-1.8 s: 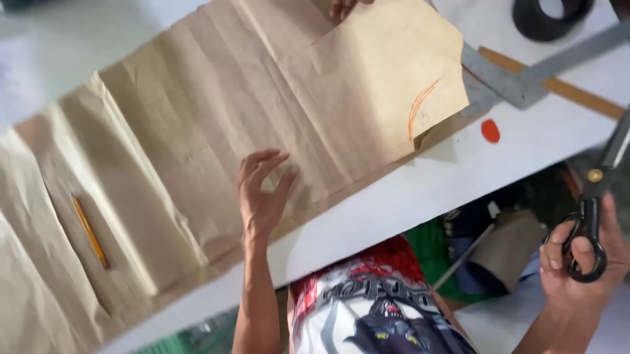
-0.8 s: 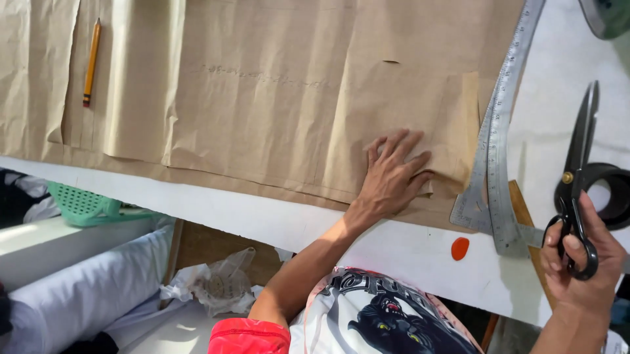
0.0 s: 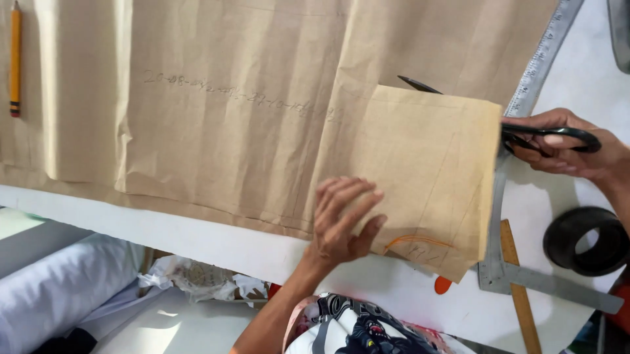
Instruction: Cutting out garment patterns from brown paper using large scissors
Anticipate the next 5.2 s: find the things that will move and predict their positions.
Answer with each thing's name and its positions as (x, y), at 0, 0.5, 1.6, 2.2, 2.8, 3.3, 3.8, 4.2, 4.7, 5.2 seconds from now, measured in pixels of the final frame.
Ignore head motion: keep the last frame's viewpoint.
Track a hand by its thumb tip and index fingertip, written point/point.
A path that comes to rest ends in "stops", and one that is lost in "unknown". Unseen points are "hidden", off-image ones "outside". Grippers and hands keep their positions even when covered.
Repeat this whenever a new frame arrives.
large black tailor's scissors: (507, 129) (471, 100) (468, 118) (464, 119) (457, 124) (447, 127) (436, 133) (426, 140) (418, 149) (411, 153)
left hand: (383, 217)/(380, 194) (362, 165)/(354, 126) (362, 164)/(356, 126) (364, 164)/(357, 127) (363, 165)/(357, 127) (361, 165)/(355, 129) (358, 165)/(354, 129) (356, 166)/(351, 131) (353, 165)/(349, 131) (349, 173)/(343, 133)
right hand: (544, 146)/(499, 125) (543, 120)/(485, 97) (518, 154)/(480, 114) (515, 157)/(477, 113) (506, 163)/(473, 119) (489, 169)/(463, 125) (469, 179)/(452, 132) (455, 188)/(444, 143) (443, 199)/(437, 156) (431, 205)/(430, 164)

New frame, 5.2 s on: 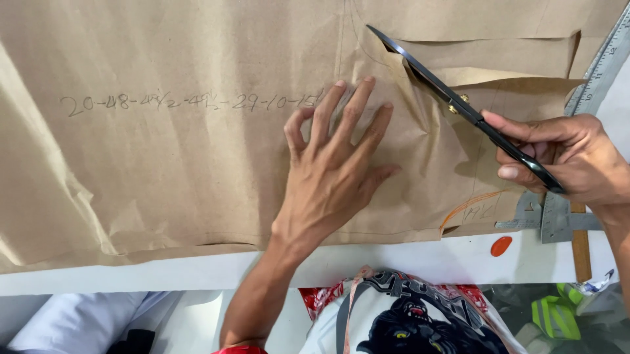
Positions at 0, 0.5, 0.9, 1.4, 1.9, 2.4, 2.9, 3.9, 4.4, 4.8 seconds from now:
large black tailor's scissors: (463, 107) (452, 115) (439, 123) (432, 125) (420, 131) (410, 132) (396, 127) (383, 118) (371, 116) (366, 110)
left hand: (397, 164)/(384, 114) (355, 91)/(348, 33) (350, 93)/(346, 34) (350, 99)/(345, 32) (347, 99)/(343, 37) (342, 94)/(342, 40) (342, 92)/(341, 40) (340, 94)/(338, 14) stops
right hand: (500, 174)/(491, 117) (487, 186)/(474, 122) (463, 198)/(460, 137) (449, 199)/(453, 138) (432, 205)/(439, 145) (417, 206)/(427, 149) (399, 206)/(411, 149) (381, 197)/(396, 139) (367, 193)/(384, 137) (357, 184)/(378, 131)

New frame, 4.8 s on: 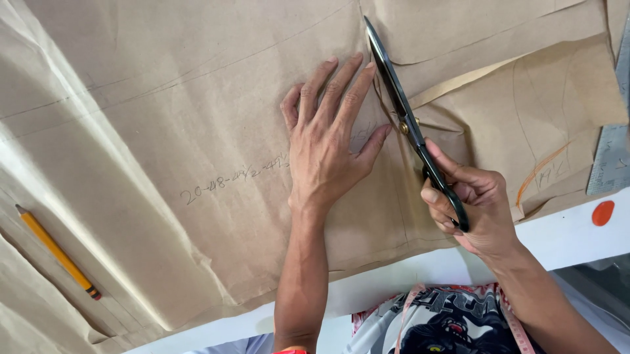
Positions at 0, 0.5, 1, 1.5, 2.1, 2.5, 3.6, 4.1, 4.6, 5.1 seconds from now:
large black tailor's scissors: (412, 128) (412, 124) (410, 119) (405, 112) (402, 111) (410, 115) (402, 120) (418, 120) (501, 31) outside
left hand: (388, 123)/(371, 70) (388, 123)/(373, 69) (389, 122)/(373, 68) (387, 124)/(372, 66) (394, 137)/(383, 74) (397, 135)/(386, 76) (389, 138)/(378, 78) (390, 131)/(376, 72) (424, 109)/(375, 73) (396, 91)/(387, 97)
right hand: (426, 195)/(430, 142) (425, 193)/(430, 139) (421, 187)/(427, 133) (415, 179)/(419, 125) (406, 166)/(412, 125) (407, 163)/(413, 116) (399, 167)/(404, 123) (426, 166)/(426, 118) (568, 59)/(512, 24) outside

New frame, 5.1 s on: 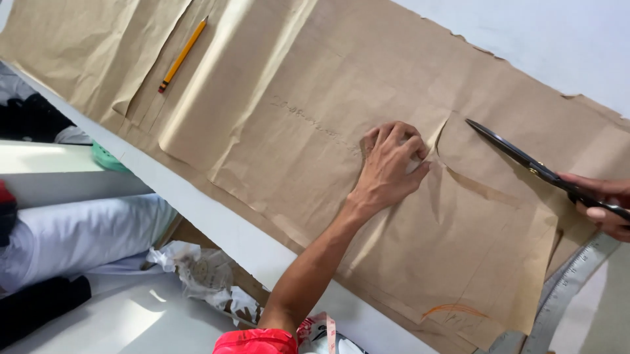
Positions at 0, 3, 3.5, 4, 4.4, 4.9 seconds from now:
large black tailor's scissors: (541, 171) (577, 180) (568, 181) (557, 181) (550, 175) (547, 158)
left hand: (427, 164)/(421, 161) (335, 68)/(304, 36) (320, 67)/(299, 42) (354, 68)/(309, 29) (353, 71)/(309, 30) (368, 79)/(312, 31)
right hand: (589, 216)/(562, 175) (602, 179)/(623, 233) unknown

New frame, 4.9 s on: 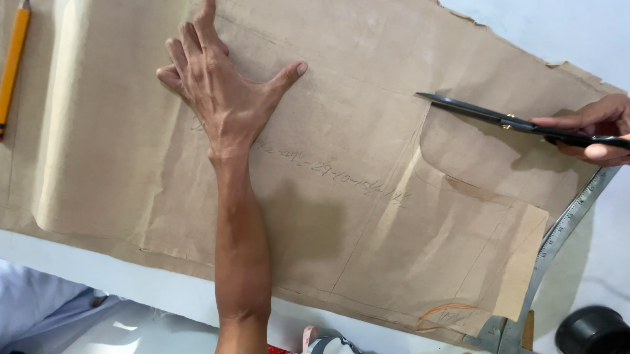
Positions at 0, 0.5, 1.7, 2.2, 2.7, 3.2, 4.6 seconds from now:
large black tailor's scissors: (517, 124) (522, 117) (502, 114) (492, 113) (480, 115) (473, 116) (443, 103)
left hand: (310, 62)/outside (303, 53)/(224, 44) (239, 29)/(229, 44) (241, 32)/(229, 46) (243, 28)/(231, 45) (243, 30)/(230, 46) (243, 38)/(230, 47)
right hand: (584, 158)/(533, 123) (588, 150)/(537, 112) (566, 148)/(519, 111) (555, 148)/(510, 112) (537, 150)/(497, 112) (531, 154)/(490, 114) (496, 148)/(462, 105)

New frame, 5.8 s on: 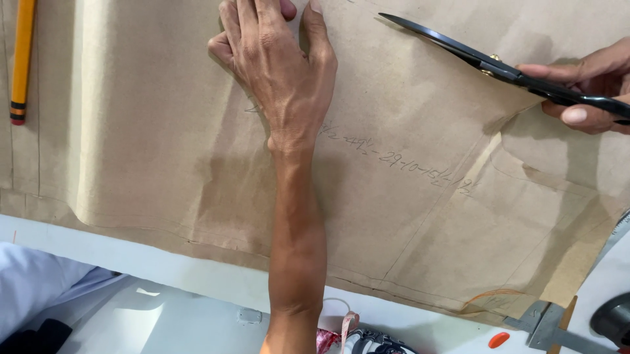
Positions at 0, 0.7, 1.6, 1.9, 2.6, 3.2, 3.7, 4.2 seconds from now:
large black tailor's scissors: (500, 69) (482, 63) (473, 52) (468, 50) (453, 38) (442, 32) stops
left hand: (314, 3)/(296, 19) (300, 1)/(292, 8) (288, 43)/(268, 8) (290, 41)/(269, 9) (291, 42)/(266, 7) (293, 42)/(266, 7) (296, 42)/(272, 6) (295, 43)/(267, 4)
right hand: (565, 127)/(522, 72) (544, 122)/(508, 67) (525, 109)/(491, 55) (524, 110)/(489, 54) (500, 97)/(471, 43) (484, 92)/(459, 37) (482, 91)/(456, 35) (481, 89)/(454, 33)

